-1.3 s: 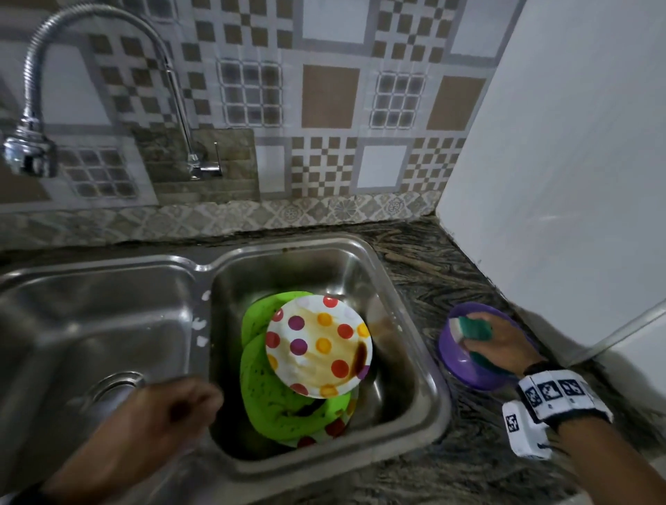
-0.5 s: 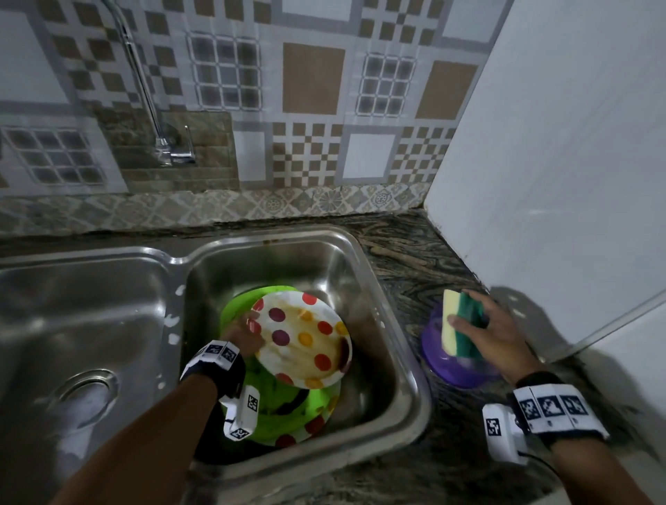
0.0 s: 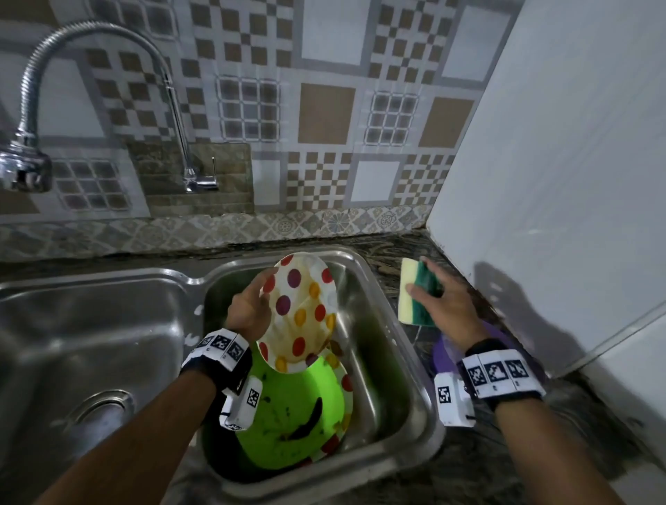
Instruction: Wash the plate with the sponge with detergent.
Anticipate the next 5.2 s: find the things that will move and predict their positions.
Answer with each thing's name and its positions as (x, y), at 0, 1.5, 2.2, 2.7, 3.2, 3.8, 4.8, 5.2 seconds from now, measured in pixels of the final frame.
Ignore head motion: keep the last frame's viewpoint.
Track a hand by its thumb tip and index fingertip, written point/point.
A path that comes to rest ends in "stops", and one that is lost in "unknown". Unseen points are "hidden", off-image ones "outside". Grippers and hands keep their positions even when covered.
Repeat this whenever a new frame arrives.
yellow and green sponge: (418, 292) (260, 269) (261, 305) (306, 295) (319, 259) (313, 247) (303, 251) (195, 322)
white polka-dot plate: (298, 312) (272, 244) (247, 265) (256, 284) (250, 298) (242, 288) (197, 253) (175, 276)
left hand: (265, 294)/(277, 269) (211, 227)/(217, 207) (192, 267)/(192, 242) (235, 288)/(231, 275) (238, 277)/(237, 261) (203, 248)/(202, 226) (112, 235)/(105, 216) (112, 268)/(102, 255)
right hand: (411, 286)/(425, 256) (266, 296)/(251, 278) (257, 341)/(252, 294) (301, 318)/(288, 274) (309, 259)/(324, 224) (304, 248)/(319, 215) (299, 251)/(304, 218) (180, 349)/(182, 311)

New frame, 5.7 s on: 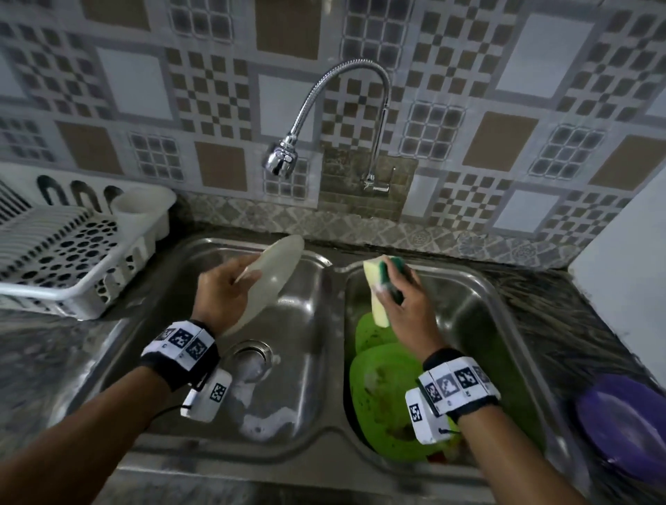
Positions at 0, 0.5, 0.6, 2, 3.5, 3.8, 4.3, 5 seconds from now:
yellow and green sponge: (383, 286) (394, 304) (397, 306) (627, 379) (645, 385) (537, 312) (486, 285) (434, 292)
white polka-dot plate: (265, 279) (285, 315) (275, 325) (262, 338) stops
green plastic plate: (398, 401) (398, 401) (398, 401) (398, 401) (446, 339) (465, 332) (467, 311) (476, 277)
left hand: (260, 271)/(264, 257) (278, 333)/(291, 322) (276, 351)/(291, 343) (400, 346)/(397, 334) (423, 306)/(431, 294) (434, 296)/(440, 286) (428, 275)/(436, 266) (418, 238)/(424, 233)
right hand: (379, 287)/(386, 255) (390, 307)/(395, 277) (394, 307)/(399, 277) (622, 376)/(633, 353) (630, 382)/(652, 360) (528, 311)/(548, 285) (477, 282)/(497, 264) (441, 316)/(431, 300)

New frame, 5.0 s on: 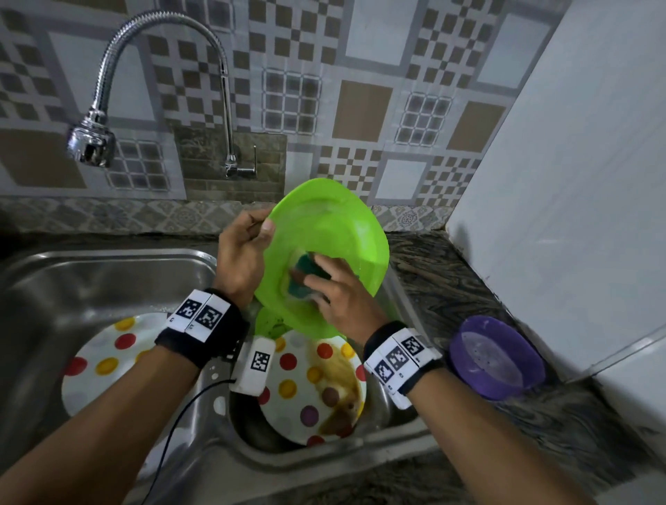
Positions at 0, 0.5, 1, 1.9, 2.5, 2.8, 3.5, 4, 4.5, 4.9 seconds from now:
yellow and green sponge: (306, 274) (336, 279) (324, 296) (308, 245) (340, 249) (288, 247) (333, 278) (260, 291) (291, 281) (335, 284)
green plastic plate: (322, 255) (311, 240) (308, 253) (315, 288) (307, 263) (312, 236) (279, 235) (218, 233) (159, 318) (161, 346)
left hand: (273, 221)/(281, 214) (257, 215)/(261, 205) (293, 248)/(291, 234) (296, 270)/(306, 245) (274, 243)/(273, 226) (265, 220)/(265, 199) (222, 236)/(213, 219) (170, 248)/(147, 221) (106, 341)/(136, 326) (143, 357)/(152, 377)
right hand: (316, 297)/(304, 283) (343, 299)/(332, 279) (316, 318)/(309, 284) (310, 273)/(308, 233) (330, 256)/(337, 232) (295, 276)/(282, 244) (324, 285)/(335, 259) (263, 317)/(257, 279) (285, 286)/(291, 256) (329, 288)/(333, 261)

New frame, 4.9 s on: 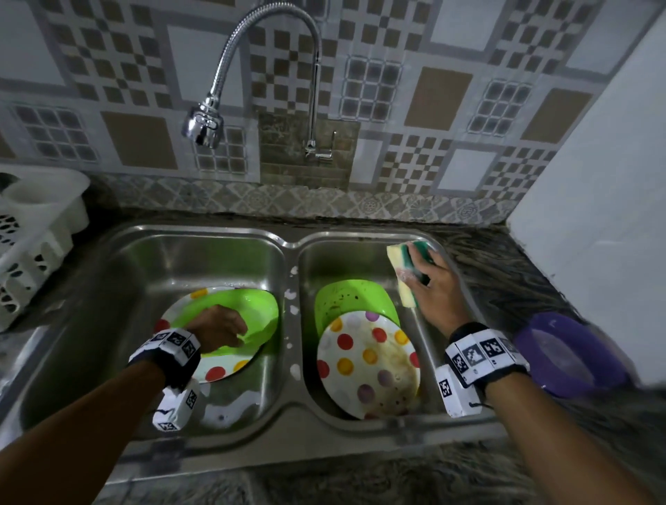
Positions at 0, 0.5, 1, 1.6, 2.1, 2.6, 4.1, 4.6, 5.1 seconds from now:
yellow and green sponge: (409, 269) (539, 288) (558, 344) (547, 338) (554, 309) (393, 232) (412, 240) (382, 277) (404, 276)
green plastic plate: (229, 318) (196, 325) stops
white polka-dot plate: (368, 364) (368, 364) (366, 365) (383, 340) (391, 308) (406, 278) (369, 247) (370, 227) (374, 236)
left hand: (226, 323)/(236, 341) (362, 295)/(370, 286) (345, 332)/(345, 323) (373, 302)/(382, 286) (381, 266)/(395, 253) (380, 234)/(386, 221) (316, 209)/(318, 192) (318, 211)/(310, 199) (357, 220)/(346, 205)
right hand: (403, 272)/(407, 246) (529, 288)/(543, 265) (552, 348)/(556, 326) (538, 349)/(545, 329) (543, 305)/(560, 278) (387, 244)/(403, 209) (410, 259)/(409, 225) (389, 305)/(379, 267) (402, 293)/(395, 257)

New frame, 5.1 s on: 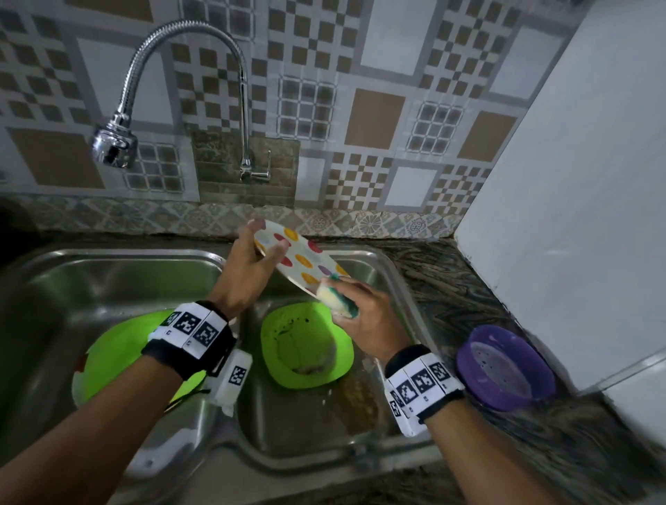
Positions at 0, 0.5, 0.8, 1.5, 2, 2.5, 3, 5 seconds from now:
yellow and green sponge: (337, 298) (364, 279) (362, 249) (366, 240) (312, 256) (299, 274) (362, 276) (328, 274)
white polka-dot plate: (300, 258) (309, 296) (308, 298) (309, 281) (306, 270) (288, 240) (280, 238) (146, 363)
left hand: (284, 242)/(275, 226) (271, 276)/(272, 269) (301, 264)/(301, 244) (280, 238)/(282, 219) (270, 232)/(270, 220) (232, 217)/(228, 201) (218, 221)/(212, 208) (185, 337)/(187, 338)
right hand: (336, 315)/(326, 279) (348, 290)/(354, 260) (349, 259)/(369, 227) (359, 241)/(371, 216) (306, 279)/(312, 239) (309, 301)/(290, 267) (356, 277)/(367, 249) (320, 276)/(328, 247)

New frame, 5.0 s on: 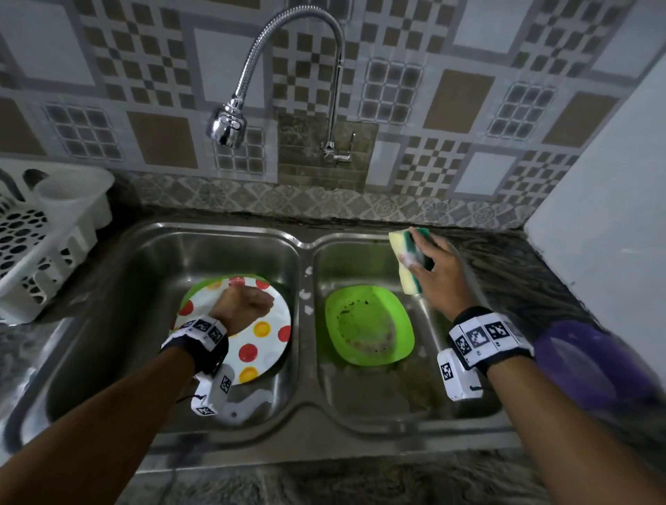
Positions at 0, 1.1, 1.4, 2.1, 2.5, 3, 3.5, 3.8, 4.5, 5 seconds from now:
yellow and green sponge: (410, 256) (562, 351) (563, 352) (584, 317) (469, 250) (430, 228) (389, 223) (384, 243) (388, 265) (417, 266)
green plastic plate: (368, 325) (379, 320) (392, 300) (418, 267) (413, 263) (418, 249) (428, 241) (416, 230) (407, 220) (399, 227)
left hand: (269, 307)/(271, 308) (357, 331)/(349, 323) (360, 298)/(367, 275) (382, 255)/(393, 228) (376, 251)/(381, 224) (385, 242)/(392, 216) (376, 232)/(379, 210) (352, 221)/(356, 198) (351, 212)/(346, 198) (398, 254)/(382, 239)
right hand: (403, 258)/(411, 230) (559, 365)/(560, 342) (562, 364)/(561, 342) (573, 312)/(590, 289) (461, 246)/(477, 217) (423, 241)/(434, 226) (384, 244)/(388, 213) (398, 264)/(382, 242) (388, 285)/(384, 263) (409, 280)/(410, 263)

